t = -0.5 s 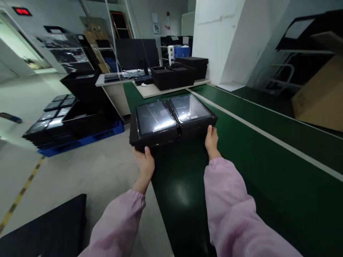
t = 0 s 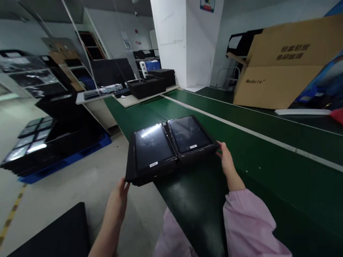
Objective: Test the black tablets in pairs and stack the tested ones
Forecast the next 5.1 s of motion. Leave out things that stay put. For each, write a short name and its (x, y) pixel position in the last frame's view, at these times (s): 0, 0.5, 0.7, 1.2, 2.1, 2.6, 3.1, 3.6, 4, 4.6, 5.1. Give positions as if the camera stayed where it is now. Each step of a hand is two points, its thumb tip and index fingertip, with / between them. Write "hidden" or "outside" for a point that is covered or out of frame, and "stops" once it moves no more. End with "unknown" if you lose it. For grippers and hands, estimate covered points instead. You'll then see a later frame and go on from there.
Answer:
black tray with two tablets: (171, 144) (201, 183) (244, 231) outside (271, 236) outside stops
right hand: (211, 142)/(211, 140) (246, 173)/(246, 170) outside/(306, 251) outside outside/(337, 249) outside outside outside outside outside outside

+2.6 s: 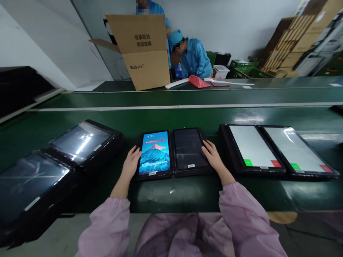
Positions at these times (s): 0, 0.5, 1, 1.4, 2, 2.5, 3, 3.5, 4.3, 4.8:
left hand: (137, 149)/(140, 145) (151, 172)/(138, 151) (151, 145)/(135, 139) (151, 164)/(138, 152) (171, 164)/(150, 148) (165, 160)/(149, 144) (163, 159)/(147, 147) (161, 160)/(147, 148) (158, 164)/(145, 146) (158, 168)/(148, 146)
right hand: (199, 146)/(201, 140) (198, 161)/(195, 163) (222, 146)/(216, 142) (219, 154)/(212, 156) (220, 154)/(214, 148) (216, 160)/(209, 161) (212, 156)/(206, 155) (210, 160)/(205, 161) (213, 146)/(207, 145) (203, 154)/(201, 159)

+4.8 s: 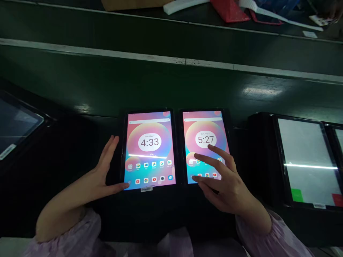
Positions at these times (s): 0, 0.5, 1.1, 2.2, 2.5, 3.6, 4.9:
left hand: (125, 176)/(110, 137) (128, 176)/(111, 137) (126, 178)/(113, 137) (107, 121)/(110, 119) (104, 121)/(110, 120) (109, 125)/(115, 123) (122, 143)/(129, 133)
right hand: (201, 177)/(194, 182) (208, 169)/(200, 172) (210, 167)/(203, 167) (221, 141)/(211, 136) (226, 141)/(215, 137) (228, 139)/(218, 137) (175, 142)/(171, 143)

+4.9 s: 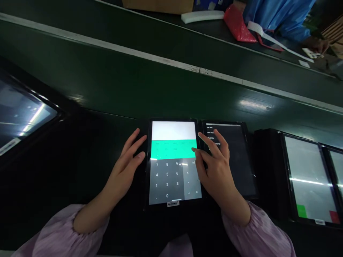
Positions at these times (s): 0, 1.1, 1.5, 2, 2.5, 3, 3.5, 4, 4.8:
left hand: (144, 149)/(146, 137) (151, 156)/(146, 134) (149, 155)/(147, 136) (146, 140)/(147, 134) (155, 134)/(149, 117) (138, 135)/(138, 125) (137, 136)/(138, 123) (149, 144)/(136, 121) (141, 132)/(137, 123)
right hand: (196, 152)/(188, 152) (190, 155)/(182, 149) (190, 156)/(181, 149) (230, 146)/(220, 139) (253, 148)/(261, 142) (241, 158)/(237, 148) (210, 180)/(203, 177) (229, 159)/(222, 152) (236, 154)/(229, 146)

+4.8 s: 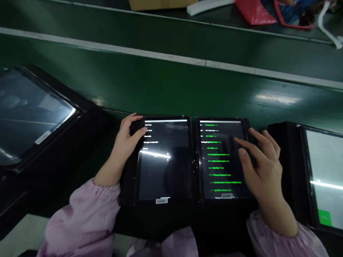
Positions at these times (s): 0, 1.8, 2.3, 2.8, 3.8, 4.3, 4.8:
black tray with two tablets: (21, 123) outside (98, 154) (199, 171) (201, 168) (198, 163) (198, 163)
left hand: (145, 126)/(142, 118) outside unknown
right hand: (240, 149)/(232, 140) (275, 176)/(272, 147) unknown

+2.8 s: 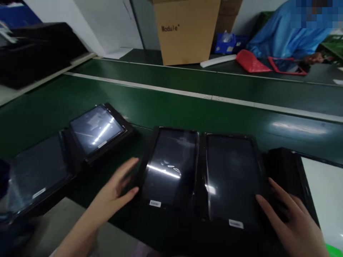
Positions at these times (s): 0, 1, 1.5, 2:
left hand: (137, 185)/(135, 164) (199, 137)/(196, 135) (141, 157)/(145, 147) (152, 175)/(143, 152)

